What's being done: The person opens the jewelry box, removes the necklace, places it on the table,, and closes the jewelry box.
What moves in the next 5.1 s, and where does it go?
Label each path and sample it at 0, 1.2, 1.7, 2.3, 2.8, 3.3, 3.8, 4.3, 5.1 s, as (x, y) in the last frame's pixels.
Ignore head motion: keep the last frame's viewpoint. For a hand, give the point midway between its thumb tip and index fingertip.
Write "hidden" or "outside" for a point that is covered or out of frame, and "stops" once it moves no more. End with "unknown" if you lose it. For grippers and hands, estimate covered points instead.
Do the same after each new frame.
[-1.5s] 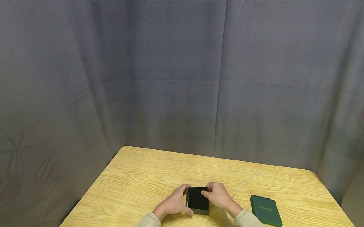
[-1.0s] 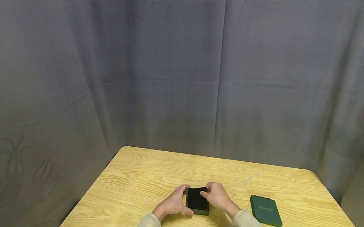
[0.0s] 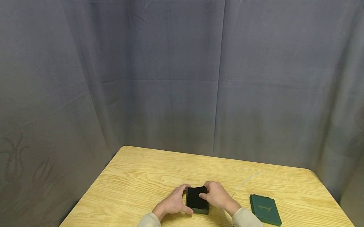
right hand: (200, 190) (200, 189) (200, 190) (201, 191) (200, 195) (199, 197) (199, 197) (202, 191) (219, 188)

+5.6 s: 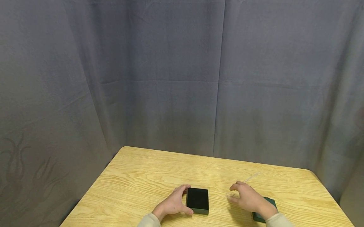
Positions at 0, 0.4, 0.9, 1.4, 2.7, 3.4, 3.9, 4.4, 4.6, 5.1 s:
green jewelry box lid with gold lettering: (267, 206) (267, 206) (267, 206) (267, 206) (265, 209) (262, 207) (260, 206) (254, 204) (252, 203) (246, 201)
right hand: (226, 190) (233, 191) (241, 193) (248, 196) (259, 203) unknown

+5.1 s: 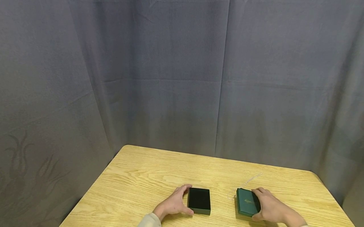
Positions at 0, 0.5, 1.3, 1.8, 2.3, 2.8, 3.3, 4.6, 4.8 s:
green jewelry box lid with gold lettering: (249, 202) (244, 200) (235, 197) (229, 196) (225, 196) (221, 195) (216, 195) (208, 194) (206, 195)
right hand: (247, 199) (242, 197) (233, 193) (227, 191) (224, 191) (221, 191) (216, 190) (207, 189) (206, 190)

